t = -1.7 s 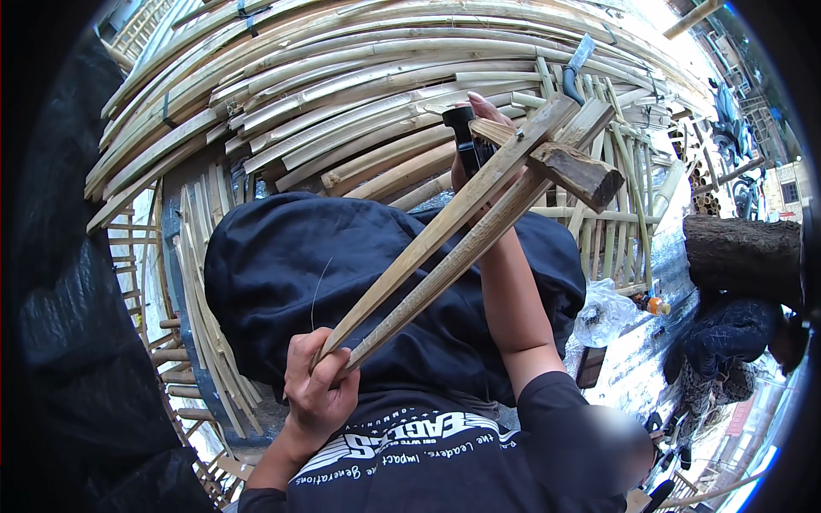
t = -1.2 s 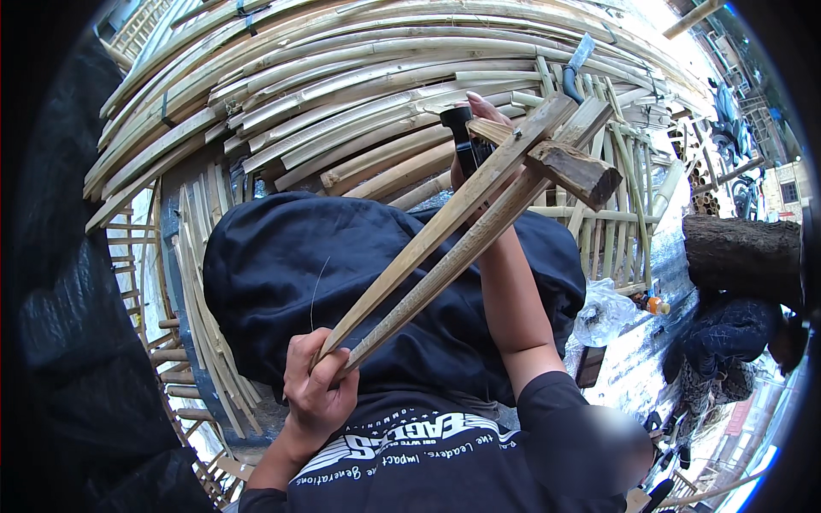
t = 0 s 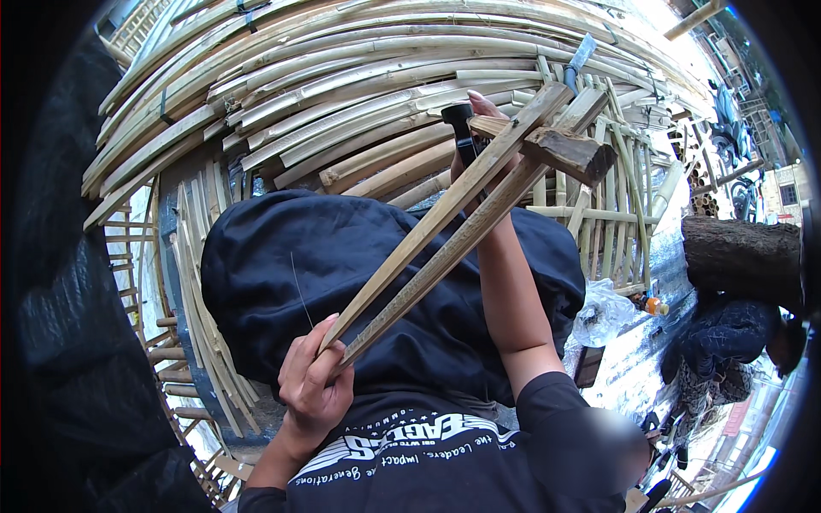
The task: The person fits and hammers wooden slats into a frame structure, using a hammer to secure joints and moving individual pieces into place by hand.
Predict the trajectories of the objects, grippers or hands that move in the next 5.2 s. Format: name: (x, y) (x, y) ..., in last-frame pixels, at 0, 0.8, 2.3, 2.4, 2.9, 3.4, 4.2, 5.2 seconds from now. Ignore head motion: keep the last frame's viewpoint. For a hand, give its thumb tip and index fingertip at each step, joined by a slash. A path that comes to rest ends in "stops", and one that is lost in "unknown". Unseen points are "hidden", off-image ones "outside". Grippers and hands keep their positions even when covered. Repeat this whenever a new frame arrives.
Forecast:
bamboo slat frame with crosspiece: (459, 215) (464, 218) (346, 154) (340, 155) (314, 144) (269, 107) (304, 64) (478, 180)
black claw hammer: (464, 139) (467, 135) (449, 153) (444, 151) (423, 146) (423, 32) (512, 8) (563, 50)
left hand: (346, 351)/(337, 342) (350, 348)/(327, 316) (291, 335)/(274, 297) (288, 332)/(273, 294) (272, 310)/(267, 274) (274, 229)/(249, 166) (232, 263)/(233, 219) (296, 374)/(296, 342)
right hand: (446, 130)/(471, 102) (449, 121)/(458, 102) (467, 149)/(460, 86) (461, 151)/(453, 90) (452, 152)/(431, 98) (443, 40)/(435, 17) (489, 13)/outside (512, 27)/(531, 17)

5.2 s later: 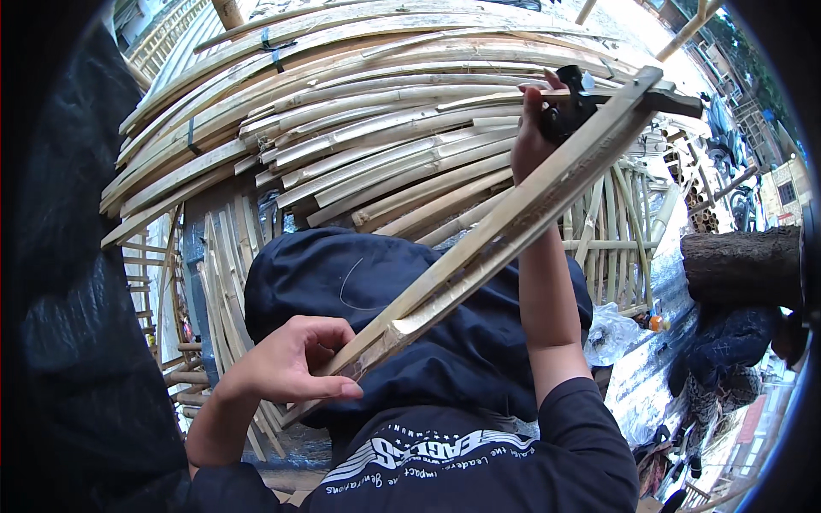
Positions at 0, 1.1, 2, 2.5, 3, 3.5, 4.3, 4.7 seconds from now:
bamboo slat frame with crosspiece: (507, 228) (493, 274) (527, 240) (506, 221) (450, 171) (388, 175) (375, 166) (381, 168)
black claw hammer: (567, 109) (568, 155) (531, 123) (496, 107) (439, 131) (537, 172) (485, 157) (465, 147)
left hand: (359, 388)/(354, 363) (383, 396)/(390, 372) (426, 395)/(426, 350) (432, 368)/(442, 344) (388, 304)/(373, 304) (363, 219)/(349, 224) (346, 191)/(332, 180) (359, 187)/(343, 179)
right hand: (526, 91)/(541, 80) (527, 142)/(539, 123) (486, 98)/(492, 89) (445, 84)/(451, 73) (422, 140)/(429, 134) (517, 182)/(519, 186) (478, 175)/(487, 164) (462, 162)/(471, 149)

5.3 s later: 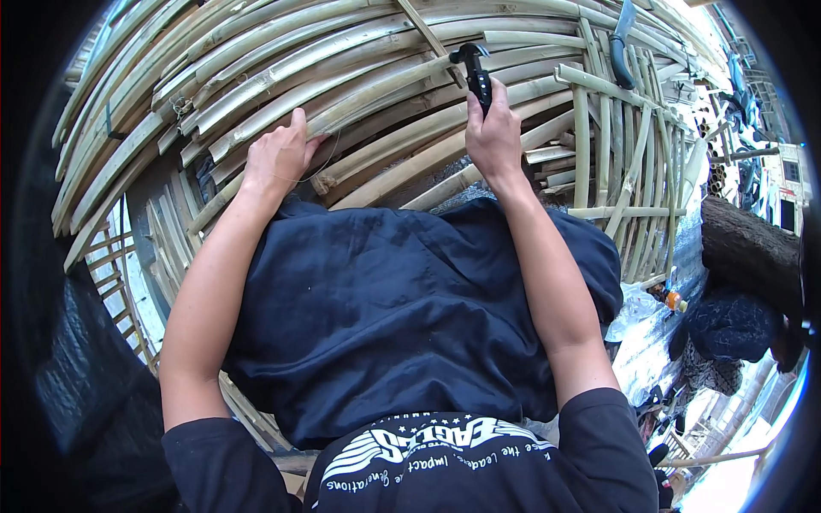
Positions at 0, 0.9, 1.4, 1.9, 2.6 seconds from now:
black claw hammer: (477, 73) (469, 75) (488, 80) (499, 67) (497, 62)

